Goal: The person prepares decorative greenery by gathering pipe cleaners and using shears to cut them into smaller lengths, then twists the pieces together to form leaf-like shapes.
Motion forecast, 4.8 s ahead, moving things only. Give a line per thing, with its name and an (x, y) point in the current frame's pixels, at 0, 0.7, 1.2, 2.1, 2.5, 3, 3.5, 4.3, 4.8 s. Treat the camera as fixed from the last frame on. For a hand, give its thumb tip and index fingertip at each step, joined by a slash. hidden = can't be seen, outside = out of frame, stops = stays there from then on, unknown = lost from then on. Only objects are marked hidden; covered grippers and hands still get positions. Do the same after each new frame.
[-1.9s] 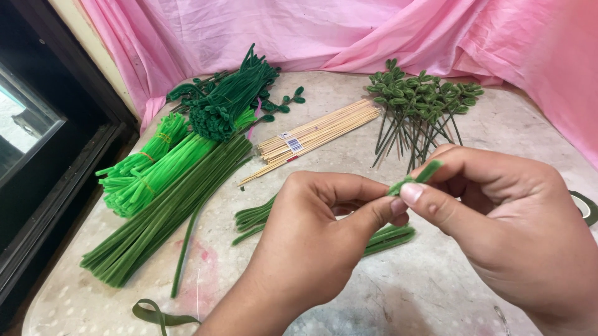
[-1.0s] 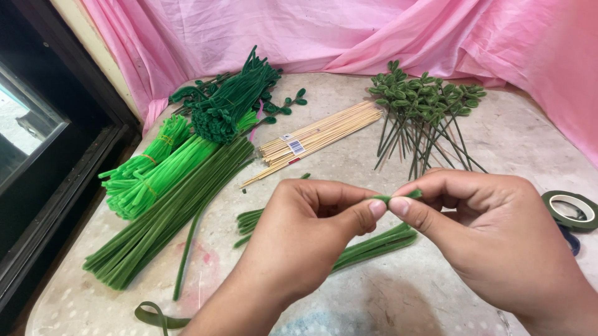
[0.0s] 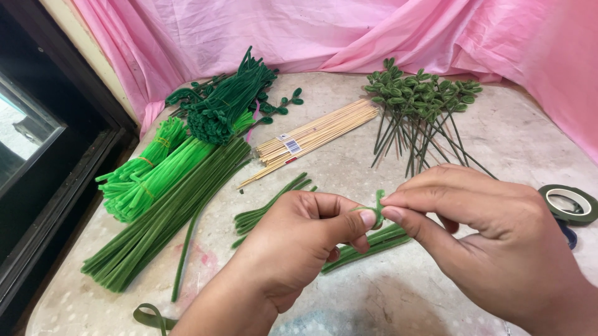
short green pipe cleaner: (377, 209) (390, 222) (390, 222) (383, 207) (377, 217) (403, 240) (398, 277) (385, 189) (389, 204)
left hand: (375, 216)/(367, 234) (388, 223)/(387, 234) (392, 223)/(395, 236) (381, 210)/(384, 224) (382, 221)/(385, 234) (404, 243)/(401, 251) (398, 281)/(397, 286) (343, 214)/(345, 203) (370, 245)/(372, 237)
right hand: (391, 215)/(387, 210) (401, 225)/(401, 244) (402, 235)/(406, 242) (401, 209)/(401, 197) (395, 226)/(394, 236) (417, 246)/(428, 271) (396, 285)/(416, 300) (396, 196)/(398, 206) (394, 220)/(393, 218)

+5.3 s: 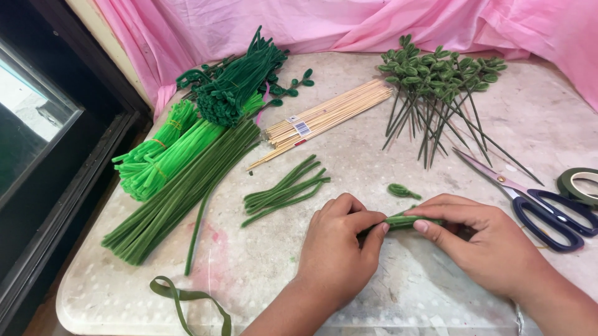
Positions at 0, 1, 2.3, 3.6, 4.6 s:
short green pipe cleaner: (400, 220) (411, 203) (408, 218) (400, 234) (416, 218)
left hand: (383, 226)/(387, 224) (406, 215)/(406, 214) (392, 182)/(393, 194) (395, 213)/(351, 257) (406, 210)/(376, 244)
right hand: (416, 226)/(403, 219) (434, 199)/(430, 193) (412, 201)/(409, 205) (414, 242)/(411, 244) (417, 224)/(407, 222)

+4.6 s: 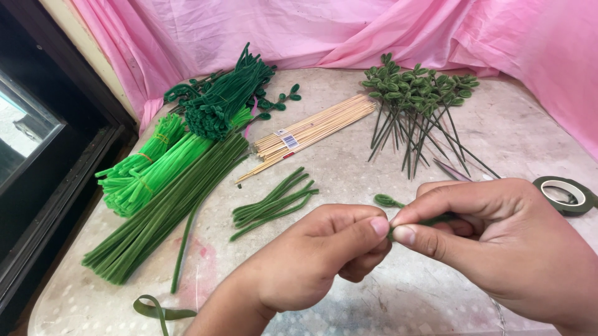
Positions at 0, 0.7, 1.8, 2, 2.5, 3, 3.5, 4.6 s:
short green pipe cleaner: (396, 230) (394, 234) (401, 242) (404, 229) (378, 218) (390, 225) (393, 225) (385, 232)
left hand: (386, 222)/(359, 256) (386, 238)/(369, 278) (374, 243)/(365, 260) (385, 230)/(383, 238) (372, 211)/(368, 218) (372, 214)/(368, 234) (375, 220)/(372, 233) (361, 223)/(360, 232)
right hand: (398, 236)/(388, 233) (398, 241)/(392, 253) (394, 248)/(396, 266) (403, 231)/(401, 244) (381, 224)/(371, 234) (382, 226)/(380, 238) (380, 225)/(374, 234) (373, 236)/(366, 246)

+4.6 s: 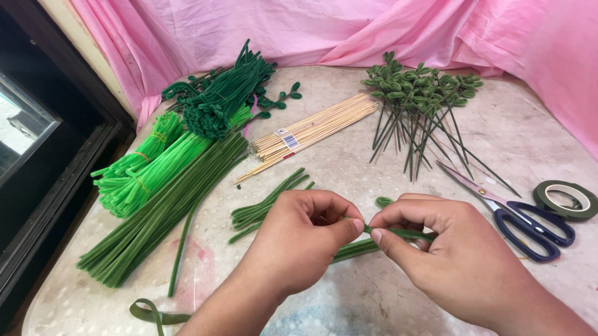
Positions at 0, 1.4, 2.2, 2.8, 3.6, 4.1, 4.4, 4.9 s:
short green pipe cleaner: (387, 231) (378, 229) (374, 259) (374, 245) (375, 244) (374, 243) (376, 241) (376, 236)
left hand: (362, 222)/(361, 231) (373, 229)/(367, 235) (373, 254)/(368, 267) (364, 238)/(360, 249) (360, 241)/(361, 249) (362, 240)/(361, 248) (365, 238)/(363, 245) (371, 233)/(370, 240)
right hand: (374, 235)/(368, 245) (381, 230)/(376, 234) (372, 267)/(378, 287) (371, 252)/(369, 268) (373, 250)/(365, 256) (373, 250)/(363, 254) (375, 248)/(365, 250) (371, 241)/(363, 244)

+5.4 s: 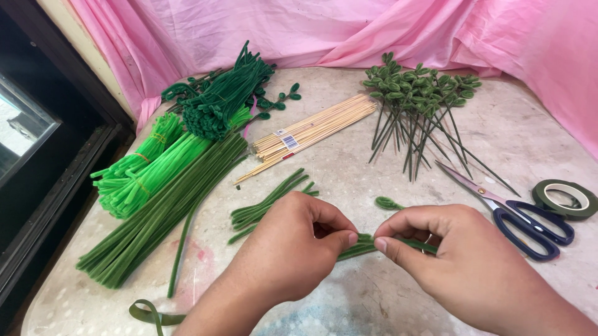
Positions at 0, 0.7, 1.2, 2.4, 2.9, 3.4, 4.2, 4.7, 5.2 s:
short green pipe cleaner: (377, 240) (374, 176) (369, 183) (393, 240) (403, 237) (411, 187) (406, 176) (407, 177) (380, 191)
left hand: (357, 236)/(362, 248) (349, 201)/(349, 207) (364, 222)/(358, 233) (378, 218)/(369, 235) (374, 215)/(378, 227) (386, 205)/(381, 193) (381, 188)/(385, 200) (380, 191)/(384, 200) (381, 224)/(372, 244)
right hand: (376, 242)/(374, 253) (380, 191)/(387, 179) (365, 198)/(369, 207) (387, 207)/(394, 236) (386, 225)/(381, 222) (399, 210)/(396, 206) (398, 191)/(391, 193) (398, 192)/(393, 194) (380, 214)/(375, 219)

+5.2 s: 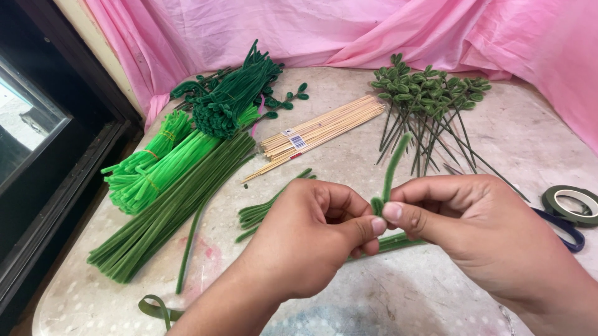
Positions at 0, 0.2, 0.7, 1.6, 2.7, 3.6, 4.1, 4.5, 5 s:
short green pipe cleaner: (387, 190) (383, 195) (398, 231) (398, 177) (383, 195) (406, 202) (402, 208) (403, 202) (408, 187)
left hand: (387, 223)/(377, 243) (378, 226)/(367, 252) (363, 249)/(340, 265) (385, 185)/(389, 173) (385, 190)/(379, 207) (404, 204)/(390, 225) (376, 223)/(372, 225) (395, 212)/(391, 221) (402, 203)/(404, 199)
right hand: (386, 213)/(381, 218) (378, 216)/(381, 227) (382, 245)/(382, 246) (394, 184)/(376, 180) (402, 207)/(393, 212) (415, 211)/(407, 216) (397, 220)/(388, 230) (401, 209)/(395, 220) (410, 194)/(397, 204)

